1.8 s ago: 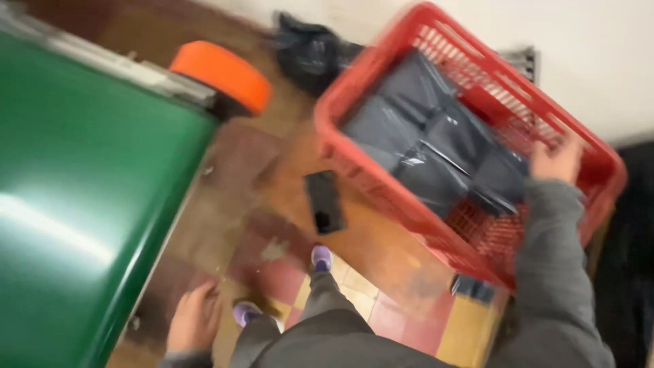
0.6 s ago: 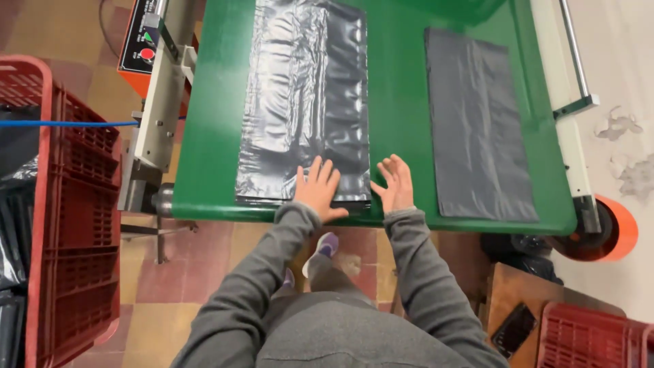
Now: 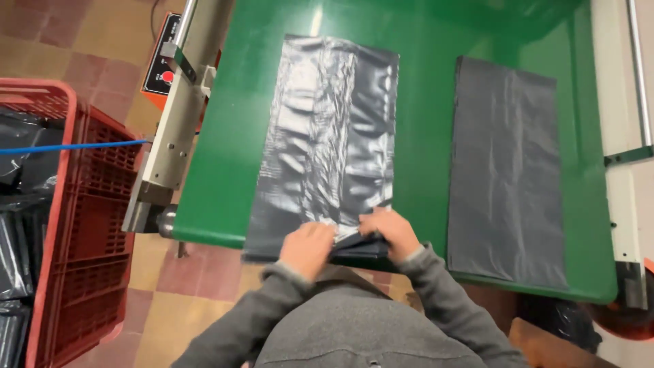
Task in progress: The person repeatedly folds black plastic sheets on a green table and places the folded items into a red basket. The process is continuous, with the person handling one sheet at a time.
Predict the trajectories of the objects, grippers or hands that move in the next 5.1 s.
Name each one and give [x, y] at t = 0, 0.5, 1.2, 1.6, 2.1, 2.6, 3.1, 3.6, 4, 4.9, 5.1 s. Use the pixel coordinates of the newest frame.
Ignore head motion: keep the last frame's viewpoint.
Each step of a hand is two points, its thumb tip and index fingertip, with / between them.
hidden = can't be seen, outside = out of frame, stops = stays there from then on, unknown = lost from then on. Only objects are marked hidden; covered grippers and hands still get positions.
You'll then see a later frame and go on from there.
black plastic sheet: [327, 148] [372, 142] [369, 124] [369, 120] [375, 134] [372, 144] [357, 151] [369, 182] [381, 184] [375, 181] [375, 181]
black plastic sheet: [507, 172] [507, 172] [507, 172] [507, 172] [507, 172] [507, 172] [507, 172] [507, 172] [507, 172] [482, 167] [486, 174]
left hand: [324, 248]/[329, 236] [316, 135]/[330, 152] [297, 116]/[288, 109] [317, 108]/[308, 84] [303, 129]/[337, 120] [350, 151]/[339, 124] [322, 197]/[322, 180] [344, 161]/[345, 180] [359, 177]/[348, 173] [468, 281]/[481, 250] [474, 279]/[484, 250]
right hand: [376, 238]/[366, 229] [413, 176]/[411, 159] [399, 82]/[403, 75] [380, 85]/[384, 60] [408, 121]/[409, 113] [387, 155]/[388, 133] [384, 160]/[392, 129] [376, 208]/[371, 203] [408, 218]/[407, 211] [529, 263]/[548, 264] [540, 258]/[549, 253]

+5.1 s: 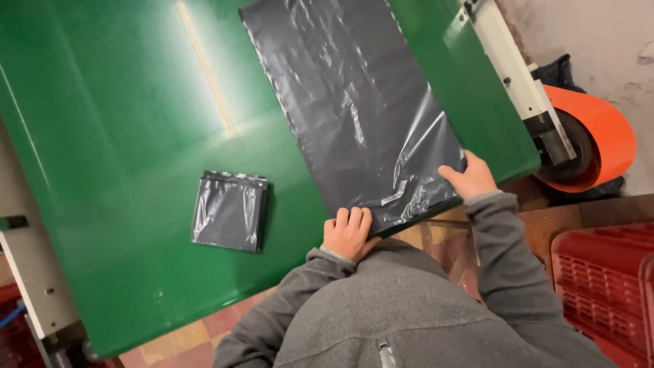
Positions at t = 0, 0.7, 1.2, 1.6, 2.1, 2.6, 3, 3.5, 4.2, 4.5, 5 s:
black plastic sheet: [353, 110] [359, 115] [364, 118] [356, 133] [360, 133] [398, 144] [429, 120] [283, 176] [296, 226] [469, 270] outside
left hand: [376, 239]/[366, 209] [286, 71]/[280, 69] [296, 54]/[281, 36] [254, 108]/[295, 98] [326, 177]/[322, 164] [367, 120]/[361, 133] [373, 131]/[365, 126] [214, 207]/[198, 208] [317, 272]/[320, 254] [496, 347]/[531, 342] [389, 301]/[392, 277]
right hand: [442, 169]/[454, 154] [444, 23]/[421, 54] [369, 41]/[369, 18] [398, 98]/[392, 93] [385, 159]/[375, 142] [417, 157]/[412, 153] [418, 151]/[423, 144] [257, 212]/[262, 186] [339, 279]/[341, 245] [572, 348]/[589, 338] outside

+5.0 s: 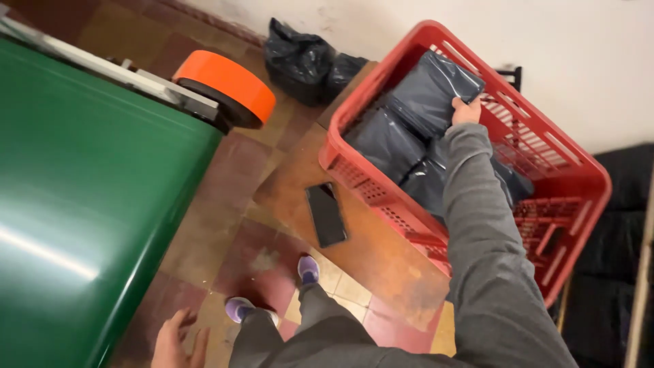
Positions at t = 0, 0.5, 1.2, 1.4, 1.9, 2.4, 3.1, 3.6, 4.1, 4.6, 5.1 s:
black plastic sheet: hidden outside outside outside outside outside outside outside outside outside [10, 218]
left hand: [205, 331]/[185, 310] outside/[123, 360] outside outside outside outside outside outside outside outside [116, 334]/[85, 301]
right hand: [454, 98]/[463, 83] [326, 134]/[334, 124] outside outside [58, 353]/[48, 350] outside outside outside outside [48, 349]/[55, 344] [154, 262]/[93, 243]

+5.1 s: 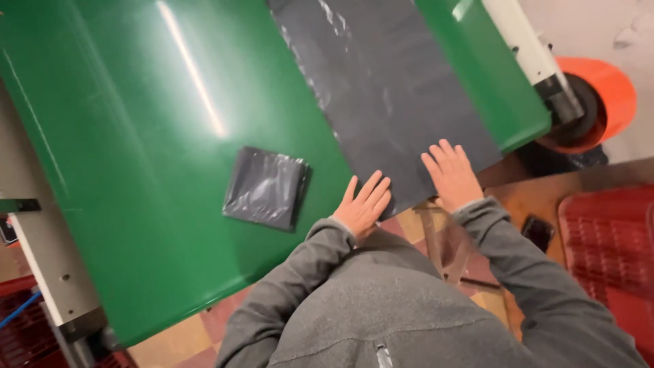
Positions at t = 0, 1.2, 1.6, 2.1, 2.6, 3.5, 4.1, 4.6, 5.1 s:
black plastic sheet: [383, 97] [365, 103] [371, 116] [384, 125] [417, 126] [278, 176] [282, 177] [489, 278] outside
left hand: [374, 226]/[386, 191] [314, 76]/[296, 68] [282, 123]/[310, 113] [355, 176]/[352, 160] [383, 103]/[384, 126] [246, 178]/[231, 176] [263, 165]/[249, 155] [493, 275]/[526, 263] [538, 267]/[554, 250]
right hand: [433, 199]/[424, 157] [367, 46]/[365, 29] [411, 89]/[408, 80] [422, 147]/[413, 133] [432, 156]/[426, 147] [298, 185]/[300, 158] [290, 190]/[303, 144] [488, 278]/[501, 251] outside

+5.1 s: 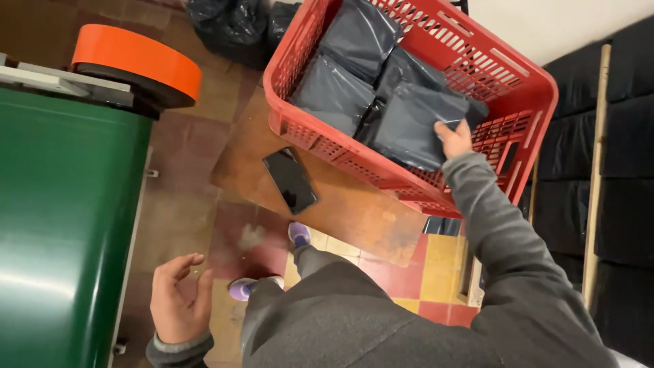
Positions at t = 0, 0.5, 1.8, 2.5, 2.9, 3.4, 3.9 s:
black plastic sheet: [421, 125] [399, 109] hidden hidden hidden hidden hidden
left hand: [209, 273]/[191, 257] [191, 299]/[168, 288] outside outside outside outside outside
right hand: [438, 123]/[444, 110] [404, 121]/[420, 108] outside outside outside outside outside

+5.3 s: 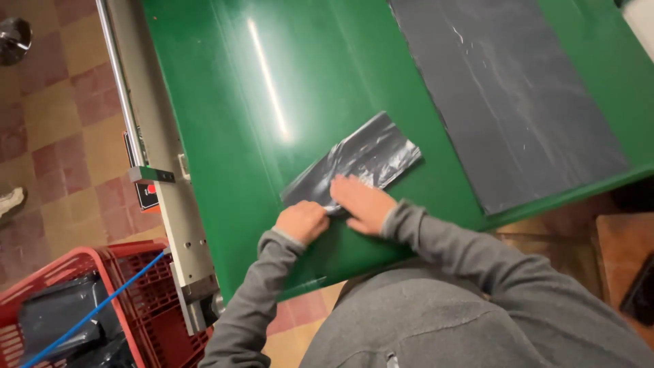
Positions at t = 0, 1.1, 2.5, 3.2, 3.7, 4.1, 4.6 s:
black plastic sheet: [353, 166] [369, 171] stops
black plastic sheet: [506, 97] [506, 97] [464, 130] [484, 141] [498, 138] [517, 155] [521, 146]
left hand: [331, 226]/[326, 217] [480, 213]/[489, 171] [403, 99]/[390, 98] [401, 130]/[424, 123] [477, 180]/[482, 163] [526, 150]/[516, 162] [516, 131]/[499, 122]
right hand: [354, 218]/[336, 191] [489, 208]/[503, 181] [477, 59]/[475, 41] [530, 94]/[529, 84] [540, 161]/[535, 146] [528, 201]/[517, 188] [551, 160]/[552, 159]

